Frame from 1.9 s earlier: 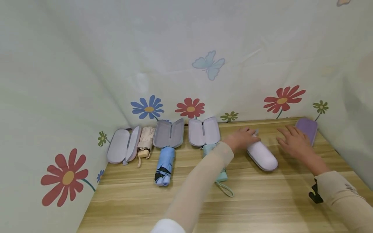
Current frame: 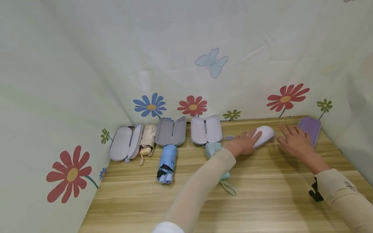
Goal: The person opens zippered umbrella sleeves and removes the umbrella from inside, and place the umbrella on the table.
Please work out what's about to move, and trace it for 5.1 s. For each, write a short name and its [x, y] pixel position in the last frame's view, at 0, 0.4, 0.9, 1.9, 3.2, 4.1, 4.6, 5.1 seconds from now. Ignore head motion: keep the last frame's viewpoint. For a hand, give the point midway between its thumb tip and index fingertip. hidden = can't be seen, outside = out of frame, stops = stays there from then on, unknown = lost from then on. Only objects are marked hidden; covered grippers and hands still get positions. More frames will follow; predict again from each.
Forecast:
left hand: [254, 140] [260, 142] [261, 136] unknown
right hand: [272, 130] [270, 131] [272, 130] [270, 130] [270, 131] [261, 130] [255, 129] [251, 126]

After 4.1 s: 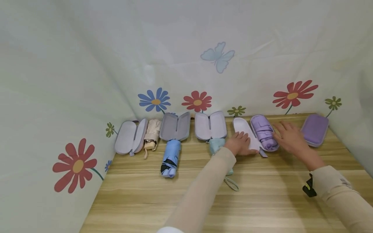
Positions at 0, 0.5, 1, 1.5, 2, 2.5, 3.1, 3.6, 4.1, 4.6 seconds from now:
pale lilac oval umbrella case: [256, 135] [255, 134] [255, 134] [255, 133] [255, 134] [255, 134] [256, 133] [252, 130] [252, 128] [250, 126]
lavender folded umbrella: [264, 133] [264, 133] [265, 132] [265, 131] [265, 131] [265, 132] [266, 131] [272, 134] [272, 159] [264, 161]
left hand: [249, 144] [248, 142] [248, 143] [248, 143] [248, 143] [248, 144] [248, 143] [248, 140] [245, 137] [242, 135]
right hand: [267, 128] [260, 126] [256, 123] [255, 124] [255, 125] [256, 125] [256, 123] [262, 126] [260, 149] [252, 152]

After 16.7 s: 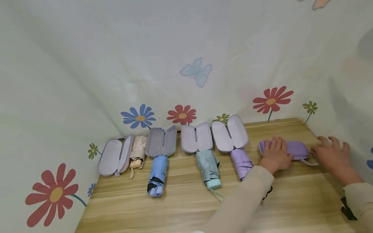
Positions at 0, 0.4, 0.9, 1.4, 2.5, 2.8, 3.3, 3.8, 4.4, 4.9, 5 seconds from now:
left hand: [283, 145] [287, 151] [286, 149] [290, 154] [291, 154] [289, 152] [287, 156] [282, 153] [280, 145] [282, 150] [284, 152]
right hand: [306, 151] [305, 154] [302, 155] [304, 156] [296, 156] [294, 157] [296, 150] [302, 150] [299, 159] [301, 154] [301, 153]

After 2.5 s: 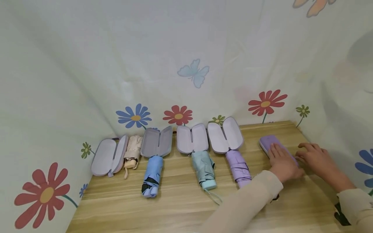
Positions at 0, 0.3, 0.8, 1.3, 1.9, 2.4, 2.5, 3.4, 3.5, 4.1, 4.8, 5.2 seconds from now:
left hand: [285, 156] [283, 154] [280, 157] [276, 155] [274, 146] [276, 151] [277, 154] [276, 153] [279, 154] [277, 157] stops
right hand: [289, 157] [287, 159] [289, 151] [294, 152] [292, 161] [294, 156] [294, 155] [290, 156] [290, 157] [283, 156] [272, 149] [273, 149]

